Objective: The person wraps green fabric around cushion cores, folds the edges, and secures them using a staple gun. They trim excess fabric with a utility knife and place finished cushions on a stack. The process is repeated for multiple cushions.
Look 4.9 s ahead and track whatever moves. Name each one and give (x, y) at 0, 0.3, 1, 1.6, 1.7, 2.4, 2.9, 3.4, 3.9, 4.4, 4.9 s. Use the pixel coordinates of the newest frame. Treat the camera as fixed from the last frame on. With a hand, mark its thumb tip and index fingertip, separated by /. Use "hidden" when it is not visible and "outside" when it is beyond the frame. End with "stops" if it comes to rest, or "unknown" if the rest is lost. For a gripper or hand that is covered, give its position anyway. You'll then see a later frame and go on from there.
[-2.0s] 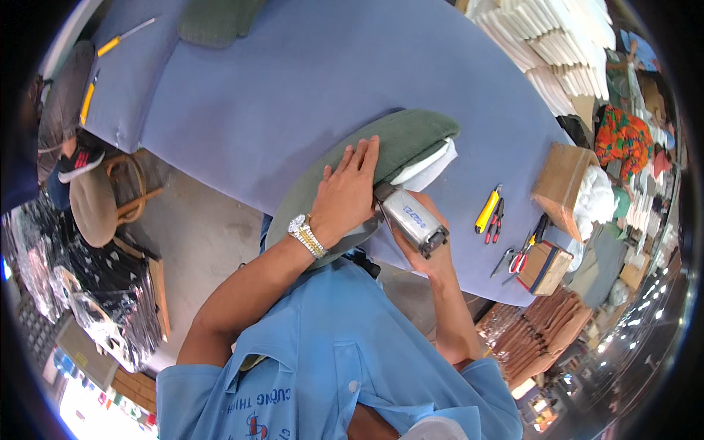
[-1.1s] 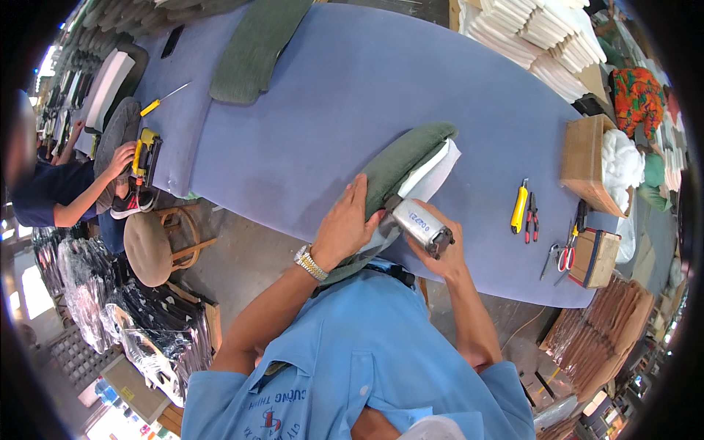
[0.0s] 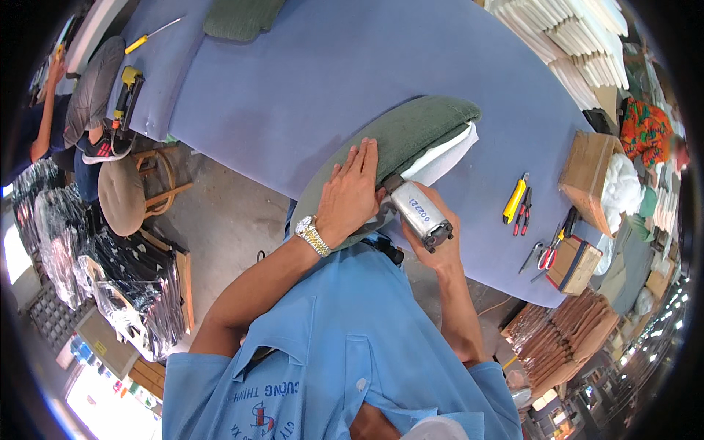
silver pneumatic staple gun: (418, 212) (416, 218) (412, 213) (405, 227) (406, 227) (402, 237) (396, 240) (396, 229) (388, 228) (380, 237) (377, 252)
left hand: (372, 193)/(370, 141) (372, 193)/(367, 142) (365, 162)/(365, 130) (358, 201)/(351, 151) (357, 204)/(351, 153) (360, 210)/(358, 156) (358, 203)/(355, 148) (358, 199)/(361, 144) (349, 212)/(338, 160) (345, 218)/(331, 165) (344, 222)/(337, 169)
right hand: (403, 227)/(410, 185) (402, 235)/(409, 192) (399, 225)/(406, 187) (391, 236)/(398, 197) (390, 240)/(396, 198) (387, 251)/(392, 204) (383, 251)/(387, 207) (381, 243)/(385, 202) (378, 238)/(382, 201) (369, 255)/(373, 207) (367, 264)/(373, 217)

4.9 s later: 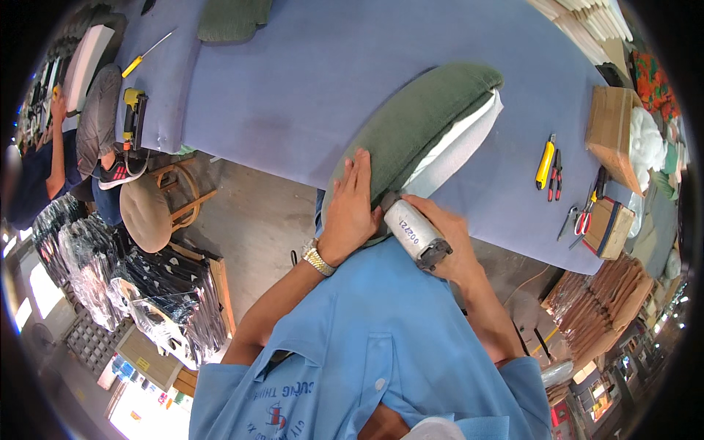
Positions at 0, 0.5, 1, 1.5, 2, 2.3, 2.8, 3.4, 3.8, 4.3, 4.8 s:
silver pneumatic staple gun: (416, 231) (415, 232) (410, 224) (397, 213) (386, 221) (385, 228) (391, 237) (386, 246) (380, 240) (363, 245) (361, 245)
left hand: (377, 205)/(362, 150) (375, 200)/(363, 147) (379, 199)/(370, 139) (355, 171)/(356, 137) (362, 197)/(343, 147) (364, 207)/(347, 155) (371, 206)/(354, 153) (367, 206)/(355, 152) (368, 210)/(357, 149) (349, 215)/(335, 161) (342, 218)/(332, 164)
right hand: (406, 245)/(407, 195) (409, 239)/(407, 195) (404, 234)/(400, 190) (395, 221)/(389, 182) (382, 234)/(389, 185) (381, 244)/(385, 194) (388, 252)/(393, 200) (384, 267)/(393, 210) (381, 253)/(380, 207) (361, 259)/(375, 201) (363, 252)/(367, 209)

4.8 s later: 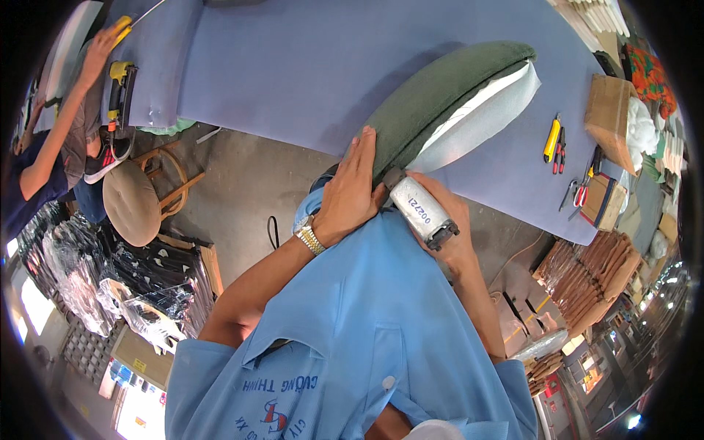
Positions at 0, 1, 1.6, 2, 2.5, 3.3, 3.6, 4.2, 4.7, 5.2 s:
green fabric cushion with white lining: (440, 110) (430, 117) (437, 113) (436, 120) (437, 120) (440, 127) (488, 85) (438, 55) (442, 59) (402, 73)
silver pneumatic staple gun: (421, 209) (410, 214) (410, 217) (414, 228) (411, 229) (521, 158) stops
left hand: (375, 186)/(367, 128) (377, 194)/(365, 135) (372, 198)/(370, 144) (374, 196)/(373, 144) (374, 199)/(365, 148) (407, 202)/(397, 164) (480, 170)/(453, 118) (467, 204)/(454, 155) (391, 137)/(353, 106) (374, 127)/(357, 106)
right hand: (407, 219)/(411, 174) (402, 218)/(406, 177) (399, 227)/(401, 184) (404, 229)/(407, 191) (405, 237)/(407, 193) (475, 102)/(468, 91) (489, 82)/(485, 48) (433, 103)/(403, 78) (447, 92)/(436, 76) (467, 137)/(462, 136)

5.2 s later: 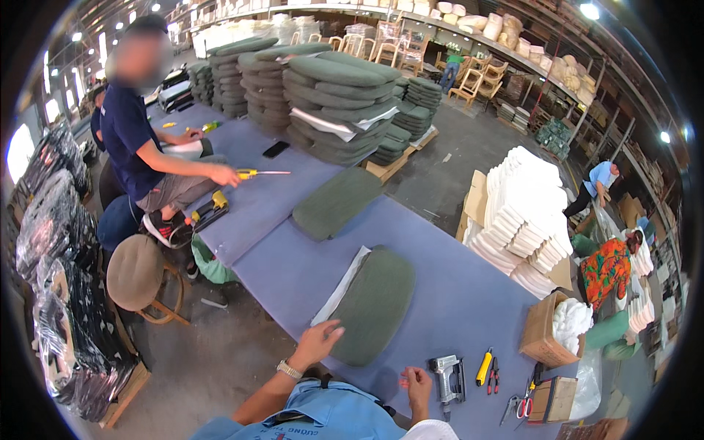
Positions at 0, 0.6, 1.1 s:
green fabric cushion with white lining: (368, 306) (342, 294) (342, 294)
left hand: (343, 332)/(338, 322) outside (361, 287)/(381, 284)
right hand: (407, 369)/(404, 369) (376, 377)/(379, 372) (401, 382)/(404, 379)

